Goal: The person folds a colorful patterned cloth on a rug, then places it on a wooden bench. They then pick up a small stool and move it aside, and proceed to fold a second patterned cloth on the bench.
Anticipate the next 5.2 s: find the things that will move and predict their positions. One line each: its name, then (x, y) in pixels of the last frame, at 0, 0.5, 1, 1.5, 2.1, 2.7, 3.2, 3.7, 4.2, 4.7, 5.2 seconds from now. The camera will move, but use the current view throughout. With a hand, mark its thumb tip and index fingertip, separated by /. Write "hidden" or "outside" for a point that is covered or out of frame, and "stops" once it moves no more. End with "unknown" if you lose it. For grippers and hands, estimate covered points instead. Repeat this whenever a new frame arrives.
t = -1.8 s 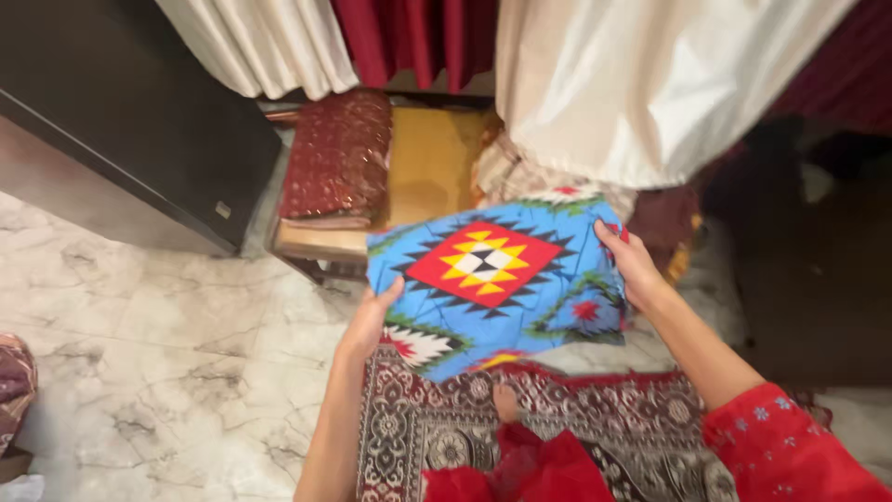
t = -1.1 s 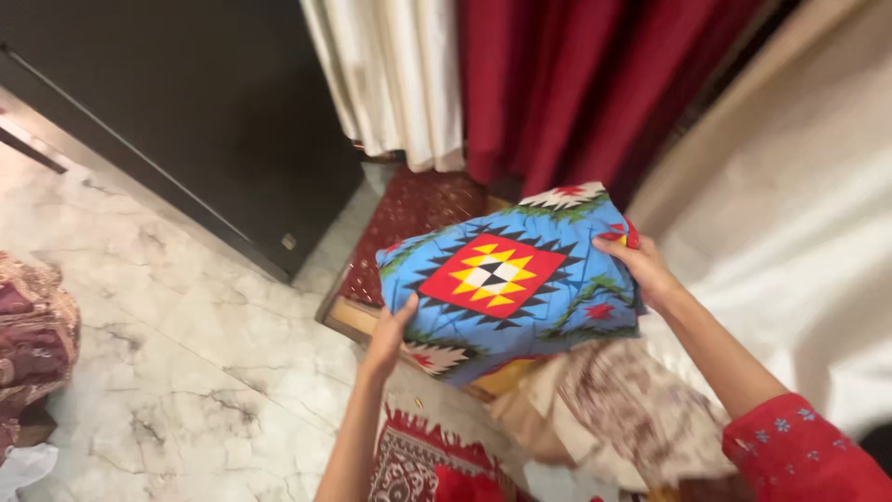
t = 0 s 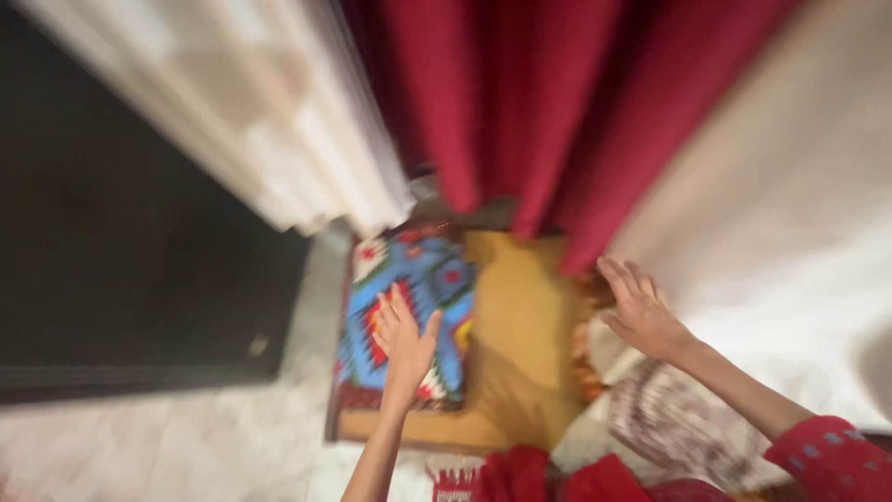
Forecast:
cream paisley cloth bundle: (676, 418) (676, 418) (676, 418) (676, 418) (676, 418) (700, 376) (698, 388) (739, 351) (737, 343) (713, 342) (732, 360)
left hand: (441, 315)/(394, 288) (609, 354)/(580, 303) (611, 410)/(577, 369) (601, 423)/(582, 401) (612, 438)/(599, 423) (619, 435)/(606, 417) (618, 390)/(608, 371) (626, 358)/(612, 328) (588, 308)/(554, 276) (577, 300)/(538, 266) (570, 310)/(540, 284)
right hand: (603, 319)/(603, 263) (795, 386)/(824, 336) (740, 448)/(764, 401) (704, 411)/(678, 370) (692, 371)/(669, 336) (689, 371)/(673, 357) (725, 336)/(741, 287) (782, 259)/(800, 242) (832, 350)/(887, 341) (805, 376)/(832, 378) (788, 391)/(828, 387)

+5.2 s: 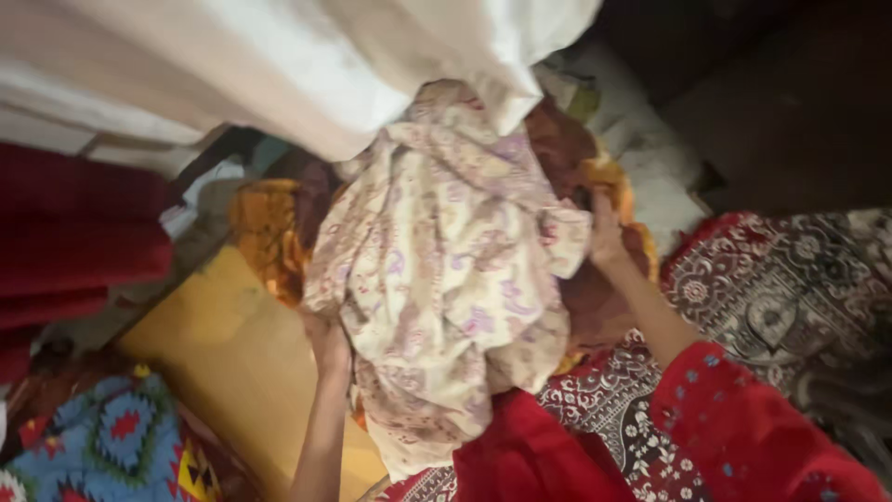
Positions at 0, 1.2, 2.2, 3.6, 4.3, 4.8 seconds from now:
cream paisley cloth bundle: (446, 272) (515, 202) stops
gray plastic stool: hidden outside outside outside (811, 296) (744, 258)
thin black strap: hidden outside outside outside outside (832, 337)
left hand: (338, 300)/(300, 295) outside outside outside (768, 261)/(723, 245) (715, 237)/(664, 216)
right hand: (569, 214)/(595, 185) outside outside outside outside (820, 327)/(823, 316)

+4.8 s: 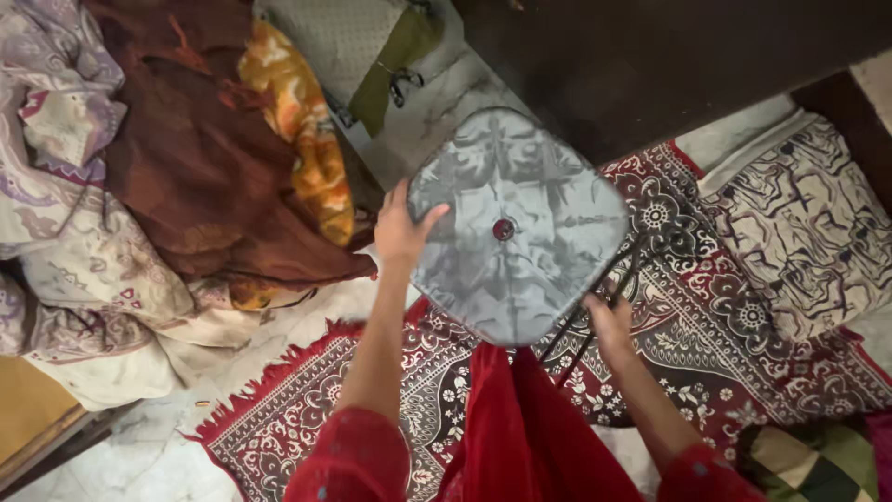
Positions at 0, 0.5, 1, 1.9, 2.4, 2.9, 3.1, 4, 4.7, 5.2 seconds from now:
cream paisley cloth bundle: (67, 209) (67, 209) (67, 209) (67, 209) (67, 209) (67, 209) (67, 209) (67, 209) (47, 299) (19, 276)
gray plastic stool: (509, 229) (516, 230) (535, 212) (517, 208) stops
thin black strap: (592, 314) (618, 298) (599, 307) (587, 329) (601, 347) (591, 277) hidden hidden hidden hidden
left hand: (448, 213)/(399, 185) (456, 250)/(400, 239) (463, 226)/(409, 198) (487, 353)/(480, 339) (547, 388)/(543, 373) (548, 343)/(543, 331) (539, 332)/(535, 321) (233, 498)/(209, 468) (40, 323)/outside (74, 318)/(60, 342)
right hand: (586, 301)/(601, 285) (589, 301)/(601, 290) (587, 308)/(598, 294) (573, 363)/(589, 342) (585, 360)/(588, 353) (575, 311)/(557, 288) (582, 312)/(561, 286) (429, 367)/(419, 336) (171, 196)/(265, 111) (139, 217)/(166, 211)

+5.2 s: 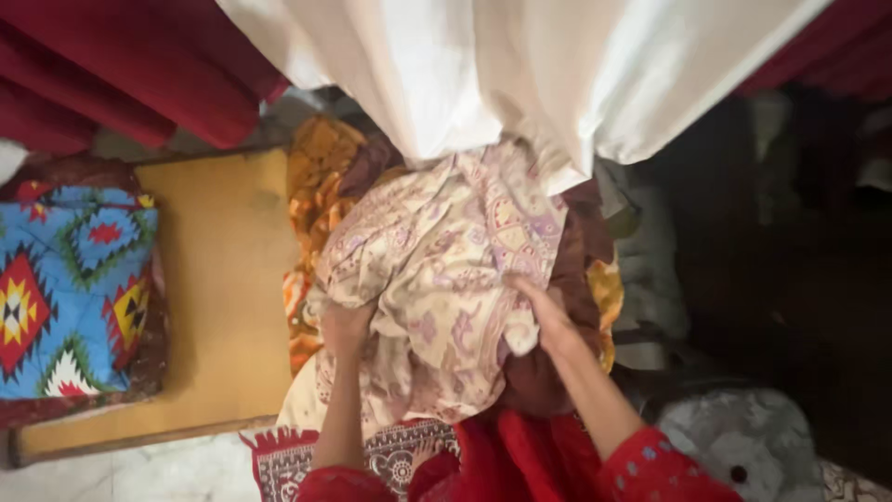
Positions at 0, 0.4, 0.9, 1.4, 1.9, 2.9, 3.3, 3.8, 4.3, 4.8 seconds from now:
cream paisley cloth bundle: (439, 279) (504, 301) (839, 371) (721, 352) (736, 367) (660, 476) stops
orange patterned blanket: (318, 209) (318, 209) (318, 209) (318, 209) (318, 209) (492, 305) (535, 295) (809, 366) (744, 351) (718, 383)
left hand: (380, 300)/(341, 304) (424, 329)/(398, 298) (737, 382)/(712, 339) (712, 353)/(683, 322) (643, 331)/(638, 320) (405, 334)/(384, 327) (448, 321)/(440, 304) outside (792, 486)/(833, 444) (499, 310)/(473, 257)
right hand: (513, 284)/(504, 281) (620, 339)/(582, 331) (891, 373)/(847, 357) (826, 401)/(838, 386) (846, 412)/outside (531, 310)/(538, 280) (643, 364)/(644, 334) outside (807, 421)/(872, 400) (726, 367)/(783, 322)

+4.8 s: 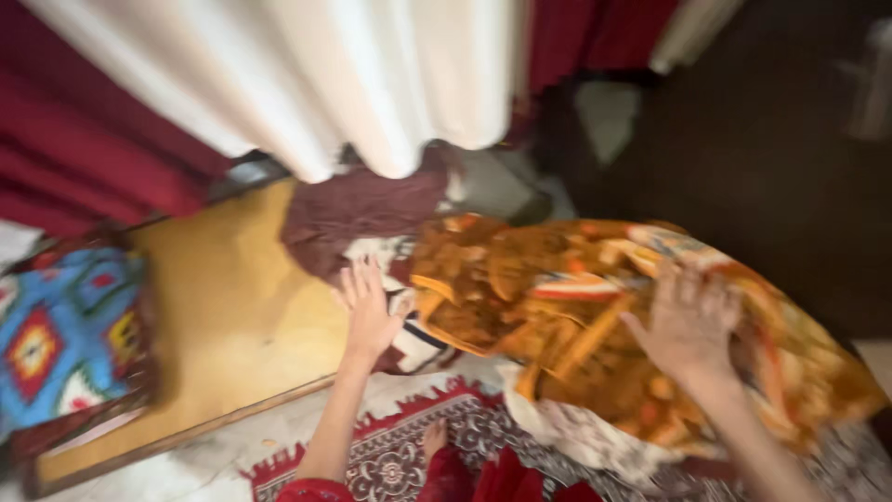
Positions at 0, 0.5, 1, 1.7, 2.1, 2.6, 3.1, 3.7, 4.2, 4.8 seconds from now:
orange patterned blanket: (627, 335) (627, 335) (558, 306) outside stops
brown and cream zigzag cloth: (397, 307) (397, 307) (408, 305) (409, 320) (406, 306) (359, 314) (269, 375) (301, 407) (240, 487) (227, 443)
dark maroon cloth: (360, 216) (360, 216) (360, 216) (360, 216) (307, 294) (148, 449) outside hidden hidden hidden
left hand: (412, 299)/(374, 255) (386, 317)/(341, 285) (397, 322)/(406, 290) (374, 309)/(372, 304) (390, 329)/(398, 319) (418, 381)/(363, 339) (227, 343)/(159, 349) (297, 325)/(291, 319) (217, 310)/(252, 271) (42, 339)/(61, 341)
right hand: (624, 315)/(671, 261) (438, 309)/(436, 254) (528, 331)/(537, 333) (513, 371)/(515, 329) (453, 331)/(452, 323) (401, 235)/(388, 211) (396, 170)/(426, 188) (334, 188)/(350, 238) (288, 284)/(301, 284) (410, 330)/(428, 308)

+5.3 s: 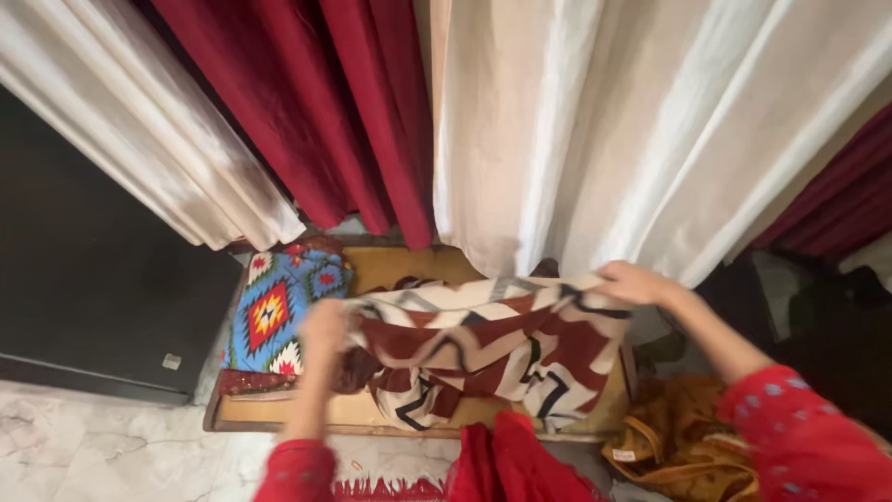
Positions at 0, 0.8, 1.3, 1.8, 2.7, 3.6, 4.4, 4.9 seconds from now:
brown and cream zigzag cloth: (481, 346) (465, 336) (481, 328) (489, 354) (493, 353) (510, 343) (503, 337) (518, 348)
left hand: (349, 303)/(339, 307) (341, 270)/(345, 253) (374, 278)/(378, 265) (484, 293)/(476, 300) (473, 317)/(466, 311) (472, 321)/(462, 323) (448, 299)/(452, 294) (495, 363)/(481, 349)
right hand: (589, 290)/(592, 290) (567, 303)/(560, 308) (583, 258)/(577, 253) (489, 308)/(482, 283) (507, 301)/(508, 299) (569, 291)/(564, 286) (563, 277)/(566, 263) (581, 272)/(572, 276)

